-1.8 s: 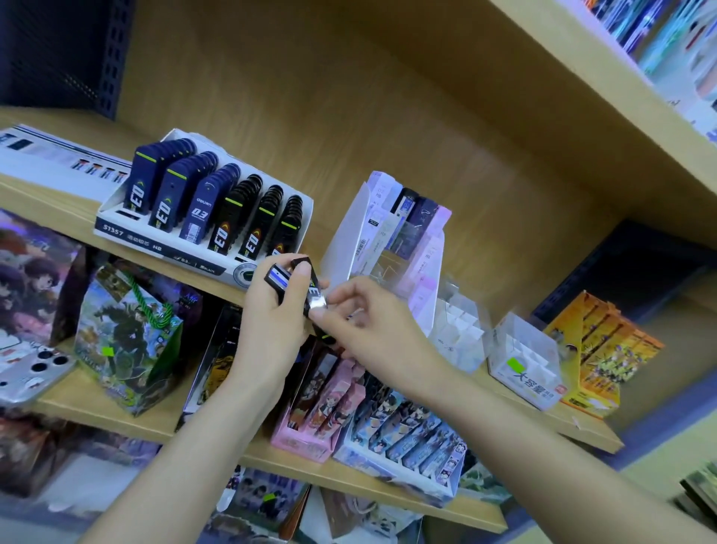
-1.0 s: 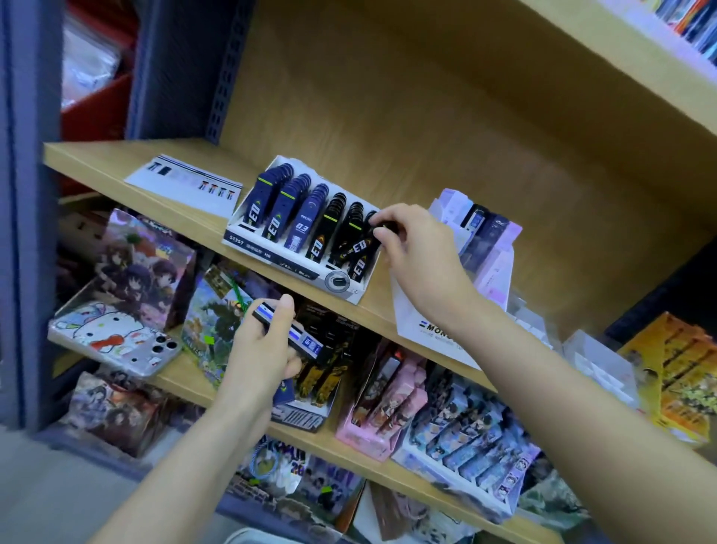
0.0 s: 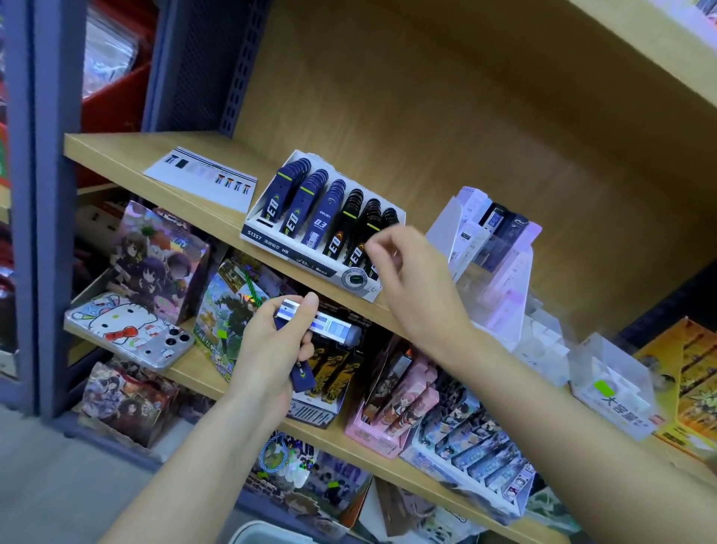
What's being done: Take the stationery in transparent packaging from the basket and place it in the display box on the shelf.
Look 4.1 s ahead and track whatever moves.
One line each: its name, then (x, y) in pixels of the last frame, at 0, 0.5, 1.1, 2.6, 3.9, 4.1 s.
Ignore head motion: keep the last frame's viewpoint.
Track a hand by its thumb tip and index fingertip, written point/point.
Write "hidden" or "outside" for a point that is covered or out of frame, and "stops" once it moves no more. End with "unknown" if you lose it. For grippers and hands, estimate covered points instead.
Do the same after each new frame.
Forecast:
blue-and-white striped lead case: (322, 324) (428, 307) (514, 226) (488, 232) stops
navy pencil lead case: (300, 370) (354, 375) (409, 348) (377, 353) (274, 202) (272, 201)
left hand: (311, 291)/(311, 302) (361, 341)/(373, 337) (411, 334)/(414, 345) (362, 349)/(365, 361) (265, 225)/(253, 212) (260, 224)/(253, 210)
right hand: (370, 241)/(365, 250) (461, 292)/(458, 288) (541, 209)/(537, 202) (386, 346)/(390, 342) (277, 178)/(279, 179) (281, 167)/(280, 150)

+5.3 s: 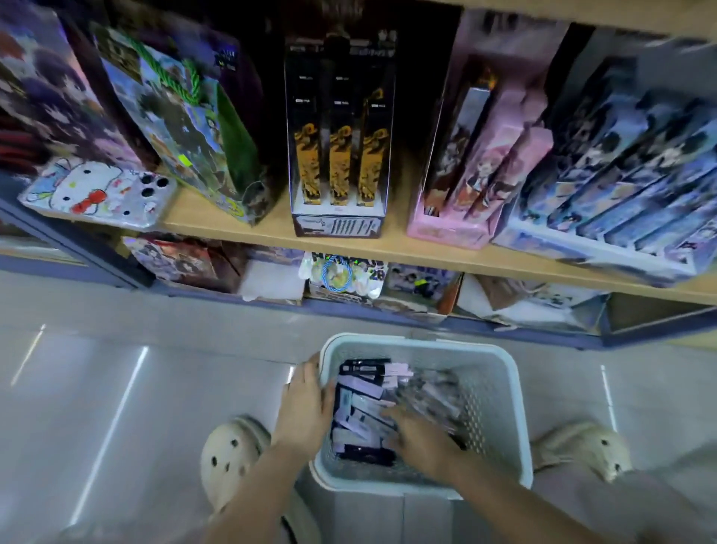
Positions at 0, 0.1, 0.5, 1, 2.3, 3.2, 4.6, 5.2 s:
lilac lead case: (361, 386) (361, 386) (361, 386) (361, 386) (361, 386) (361, 386) (370, 369) (340, 376)
blue-and-white striped lead case: hidden hidden hidden hidden hidden (328, 375) (339, 397) (326, 406)
lilac lead case: hidden hidden (352, 428) (347, 366) (298, 358) (304, 366) (315, 374) (303, 372)
left hand: (330, 378)/(325, 351) (331, 378)/(326, 355) (329, 376)/(325, 359) (357, 362)/(363, 377) (304, 363)/(309, 366) (333, 357)/(330, 377) (352, 368)/(347, 382) (336, 364)/(334, 376)
right hand: (378, 434)/(375, 407) (363, 446)/(365, 418) (359, 432)/(359, 425) (345, 399)/(346, 376) (367, 394)/(367, 391) (372, 394)/(371, 384) (368, 392)/(367, 383) (384, 420)/(384, 387)

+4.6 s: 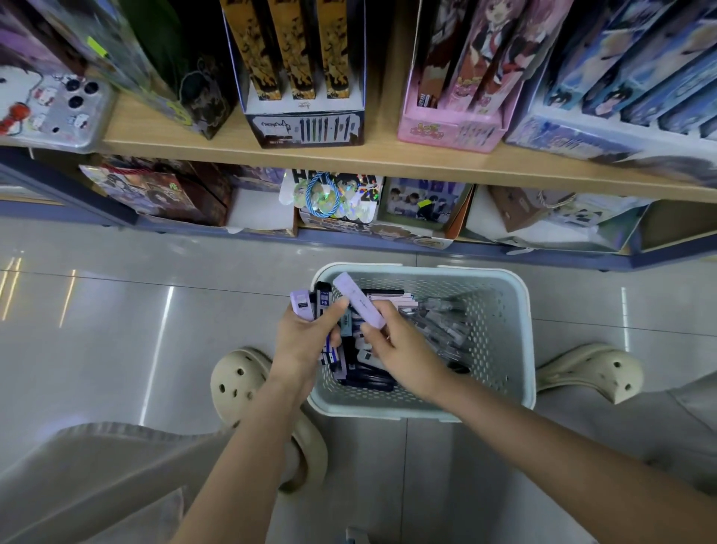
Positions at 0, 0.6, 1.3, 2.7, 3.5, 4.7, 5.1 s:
gray lead case: hidden hidden (402, 309) outside hidden hidden hidden
pink lead case: hidden hidden (387, 320) (603, 176) hidden hidden hidden
lilac lead case: (358, 299) (323, 310) (334, 330) (456, 204) hidden hidden outside
blue-and-white striped lead case: (328, 329) (316, 338) hidden hidden hidden hidden (336, 73)
lilac lead case: (301, 306) (289, 304) (308, 312) (372, 137) hidden hidden outside
left hand: (342, 299)/(336, 314) (326, 294)/(323, 308) (339, 316)/(337, 318) (543, 89)/(522, 63) unknown
right hand: (361, 323)/(361, 313) (384, 348)/(385, 316) (408, 321)/(404, 321) (588, 214)/(618, 200) unknown

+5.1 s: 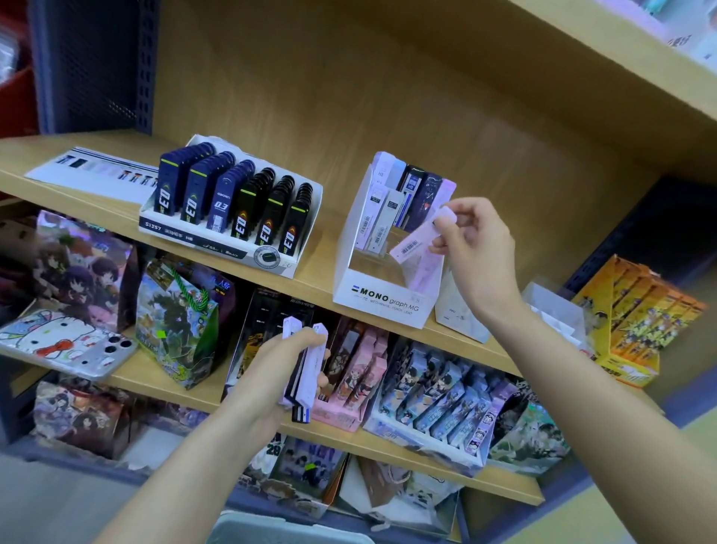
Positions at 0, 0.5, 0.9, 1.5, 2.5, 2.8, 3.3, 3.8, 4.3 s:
lilac lead case: (310, 365) (324, 352) (328, 343) (347, 327) (374, 215) stops
blue-and-white striped lead case: (303, 398) (307, 389) (309, 383) (310, 382) (310, 345) (310, 337) (349, 311) (436, 179) (416, 192)
blue-and-white striped lead case: hidden hidden hidden hidden (293, 377) (285, 379) (297, 373) (309, 349) (329, 276)
lilac lead case: (291, 334) (294, 334) (292, 328) (296, 328) (285, 326) (282, 324) (286, 331) (296, 326) (322, 281)
left hand: (320, 333)/(327, 340) (331, 324)/(340, 340) (332, 316)/(332, 320) (334, 314)/(337, 326) (317, 314)/(329, 321) (316, 309)/(331, 321) (316, 316)/(332, 342) (323, 313)/(334, 316) (345, 271)/(351, 292)
right hand: (444, 214)/(442, 211) (450, 216)/(440, 213) (446, 219)/(447, 192) (355, 295)/(355, 306) (381, 201)/(388, 190) (387, 213)/(381, 206) (369, 290)/(372, 291) (460, 173)/(462, 171) (431, 162)/(426, 157)

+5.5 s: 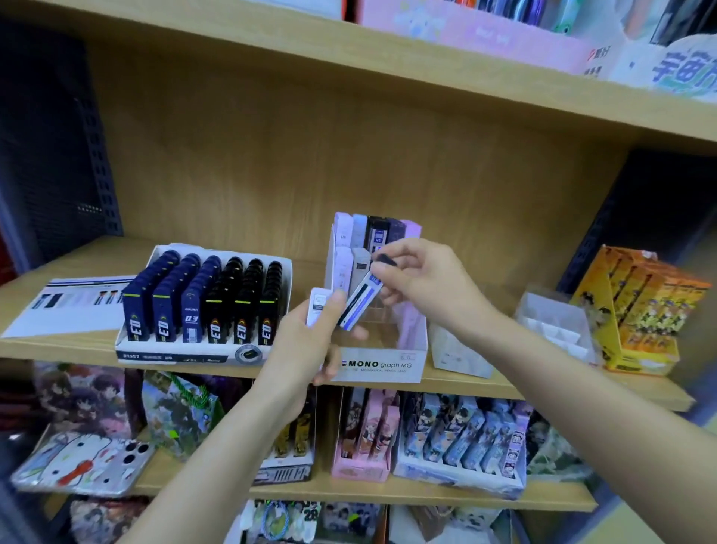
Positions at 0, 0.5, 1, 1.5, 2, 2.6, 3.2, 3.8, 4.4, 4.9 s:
blue-and-white striped lead case: (365, 294) (380, 313) (374, 323) stops
lilac lead case: (318, 310) (316, 332) (314, 340) (346, 355) (359, 356) (344, 317) (337, 318) stops
pale blue-gray lead case: hidden hidden hidden (332, 351) (322, 354) (294, 342) (309, 345) (388, 278) (365, 269) (359, 281)
left hand: (341, 287)/(356, 308) (326, 306)/(324, 325) (314, 319)/(328, 342) (357, 345)/(345, 352) (344, 350)/(336, 354) (294, 330)/(296, 347) (293, 356)/(296, 358) (343, 288)/(351, 279) (339, 268)/(347, 249) (344, 262)/(350, 242)
right hand: (372, 267)/(372, 261) (375, 298)/(375, 284) (371, 294)/(365, 282) (347, 339)/(356, 328) (368, 340)/(365, 328) (347, 303)/(343, 293) (321, 326)/(306, 327) (404, 269)/(401, 269) (366, 252)/(376, 242) (361, 264)/(363, 257)

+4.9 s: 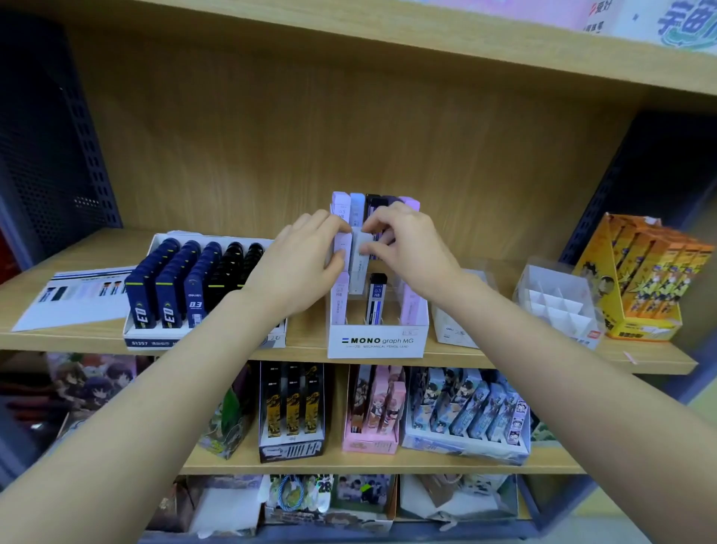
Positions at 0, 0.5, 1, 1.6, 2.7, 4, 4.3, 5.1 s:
bunch of transparent lead cases: hidden hidden hidden hidden hidden outside outside (407, 542)
left hand: (343, 242)/(348, 222) (329, 346)/(329, 331) outside outside outside outside outside (378, 540)/(377, 533)
right hand: (360, 244)/(362, 236) (403, 308)/(399, 305) (405, 529)/(404, 537) outside outside outside outside outside

